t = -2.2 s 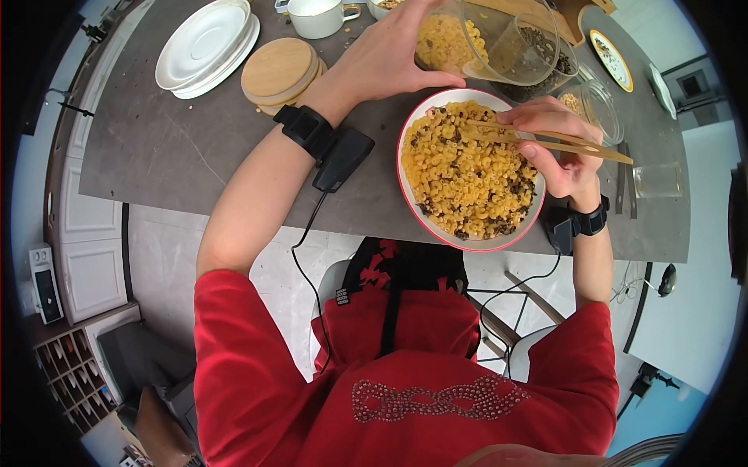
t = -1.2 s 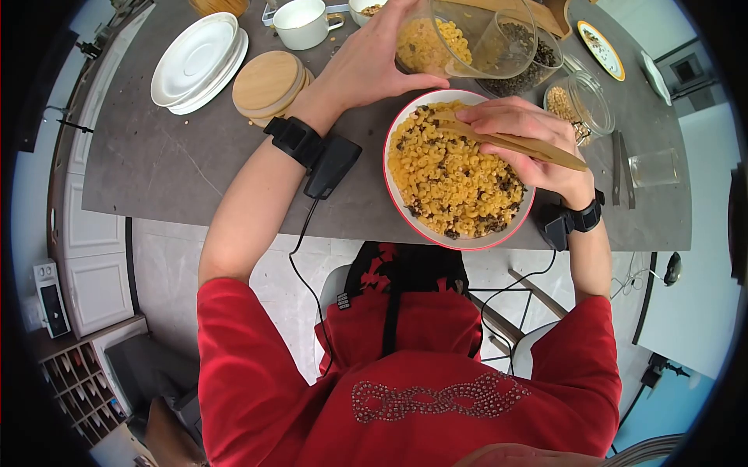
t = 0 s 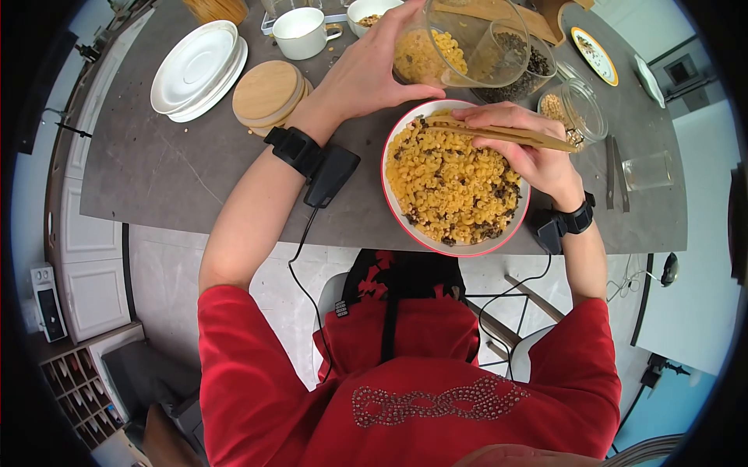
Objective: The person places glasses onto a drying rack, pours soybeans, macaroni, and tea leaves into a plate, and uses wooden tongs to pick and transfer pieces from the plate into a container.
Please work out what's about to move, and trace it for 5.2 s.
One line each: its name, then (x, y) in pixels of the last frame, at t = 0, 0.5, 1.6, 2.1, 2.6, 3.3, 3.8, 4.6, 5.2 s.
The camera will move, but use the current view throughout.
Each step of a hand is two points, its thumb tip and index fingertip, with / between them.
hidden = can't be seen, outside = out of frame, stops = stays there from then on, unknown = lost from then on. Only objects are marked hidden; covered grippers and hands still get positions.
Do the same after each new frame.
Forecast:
wooden tongs: (505, 134) (507, 131) (513, 132) (501, 132) (520, 117) (501, 132) (501, 135) (563, 114) (513, 131)
right hand: (483, 140)/(471, 120) (485, 139)/(473, 120) (491, 143)/(481, 116) (481, 142)/(469, 120) (503, 119)/(492, 97) (480, 144)/(470, 121) (481, 144)/(470, 125) (543, 116)/(536, 90) (488, 142)/(480, 124)

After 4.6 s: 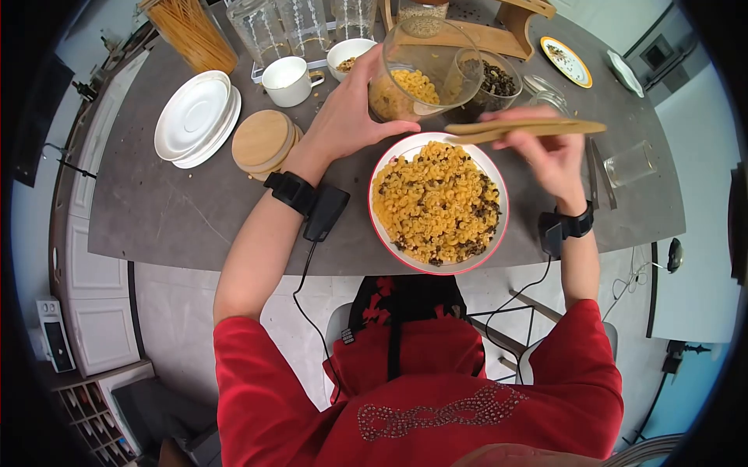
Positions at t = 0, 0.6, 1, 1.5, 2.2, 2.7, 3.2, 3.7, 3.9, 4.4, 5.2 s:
wooden tongs: (526, 130) (483, 154) (477, 159) (479, 156) (465, 184) (466, 210) (463, 203) (479, 170) (464, 203) (464, 188) (464, 192)
right hand: (508, 135)/(499, 112) (462, 167)/(453, 152) (459, 173)/(447, 156) (462, 166)/(451, 154) (453, 205)/(441, 191) (453, 240)/(439, 221) (447, 227)/(433, 211) (466, 188)/(452, 169) (449, 225)/(436, 201) (448, 206)/(436, 190) (448, 217)/(436, 196)

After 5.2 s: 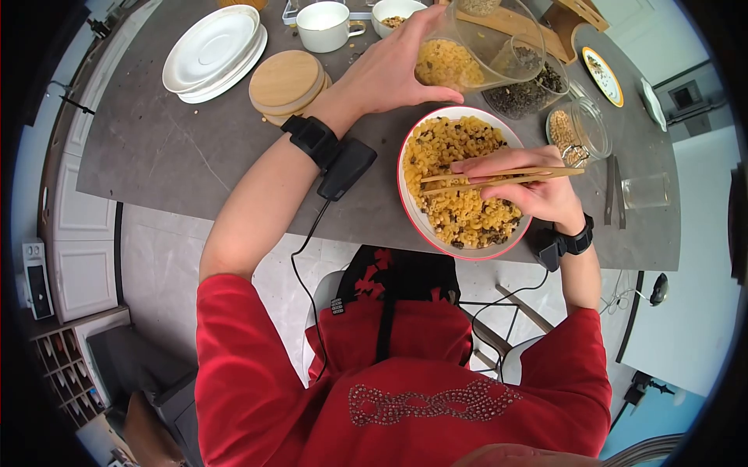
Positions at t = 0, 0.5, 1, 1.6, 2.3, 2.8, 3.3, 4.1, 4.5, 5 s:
wooden tongs: (503, 177) (505, 172) (547, 141) (529, 152) (523, 151) (528, 145) (535, 141) (544, 140) (536, 150) (526, 165)
clear glass jar of macaroni: (477, 44) (477, 45) (478, 47) (478, 47) (465, 42) (471, 44) (471, 47) (473, 58) stops
left hand: (461, 103)/(449, 11) (461, 103)/(450, 13) (456, 98)/(443, 11) (461, 101)/(444, 7) (450, 100)/(439, 9) (460, 104)/(449, 10) (461, 103)/(450, 17) (463, 99)/(447, 9) (461, 98)/(441, 37) unknown
right hand: (482, 200)/(472, 175) (484, 190)/(474, 169) (530, 148)/(524, 128) (501, 163)/(503, 149) (500, 171)/(509, 155) (503, 162)/(513, 147) (508, 150)/(516, 137) (512, 146)/(511, 122) (503, 159)/(500, 139) (492, 180)/(492, 155)

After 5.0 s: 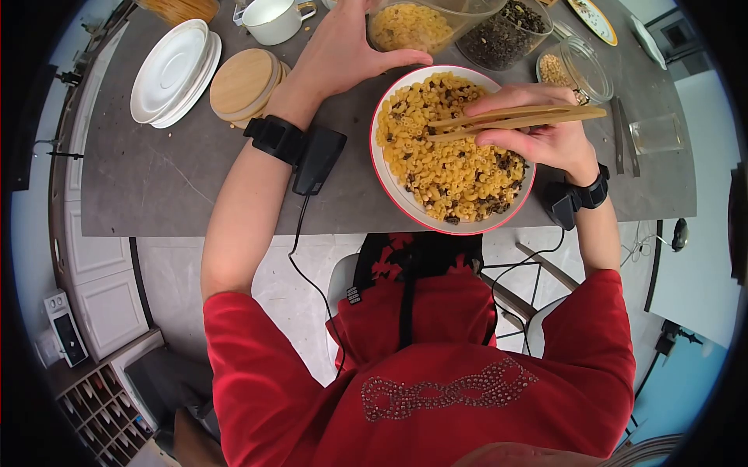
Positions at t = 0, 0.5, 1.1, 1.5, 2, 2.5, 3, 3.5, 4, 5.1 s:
wooden tongs: (517, 119) (509, 110) (596, 42) (544, 101) (528, 99) (520, 102) (514, 111) (516, 110) (520, 100) (516, 110)
right hand: (480, 142)/(474, 114) (473, 133)/(465, 112) (585, 30)/(581, 14) (513, 107)/(506, 87) (493, 117)/(488, 101) (485, 122)/(475, 96) (483, 134)/(473, 114) (488, 131)/(477, 115) (490, 119)/(483, 105) (487, 135)/(483, 126)

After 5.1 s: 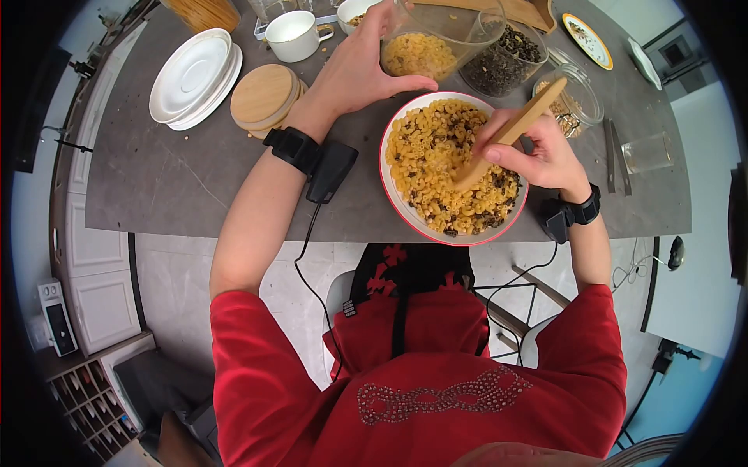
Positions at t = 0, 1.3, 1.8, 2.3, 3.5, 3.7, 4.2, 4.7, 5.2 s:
wooden tongs: (511, 133) (522, 132) (518, 144) (530, 132) (519, 127) (516, 128) (525, 125) stops
right hand: (484, 155)/(480, 147) (491, 152)/(493, 147) (484, 156)/(485, 147) (494, 141)/(497, 130) (488, 153)/(488, 137) (483, 149)/(481, 133) (488, 141)/(488, 130) (491, 137)/(490, 128) (493, 136)/(487, 122)

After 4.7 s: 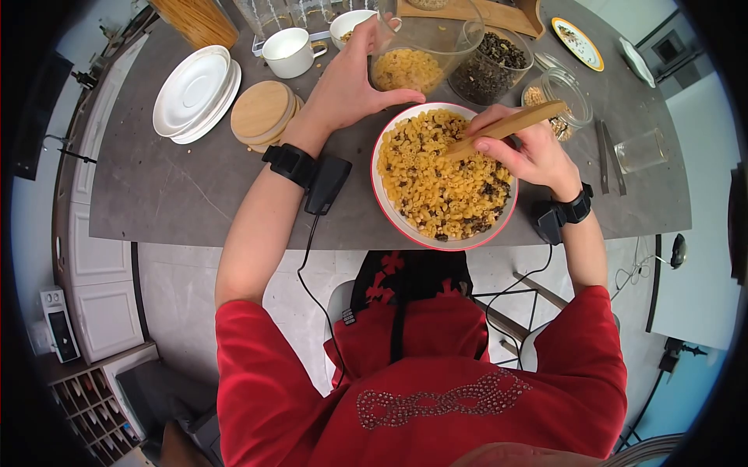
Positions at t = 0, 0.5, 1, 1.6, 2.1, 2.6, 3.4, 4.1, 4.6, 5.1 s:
wooden tongs: (506, 127) (507, 126) (506, 124) (510, 120) (503, 140) (506, 152) (509, 151) (507, 155) (578, 99) (510, 126)
right hand: (477, 144)/(477, 136) (480, 143)/(473, 130) (476, 138)/(474, 131) (481, 139)/(486, 136) (473, 160)/(462, 139) (481, 183)/(474, 173) (478, 172)/(474, 157) (476, 178)/(472, 161) (558, 83)/(555, 66) (484, 135)/(480, 121)

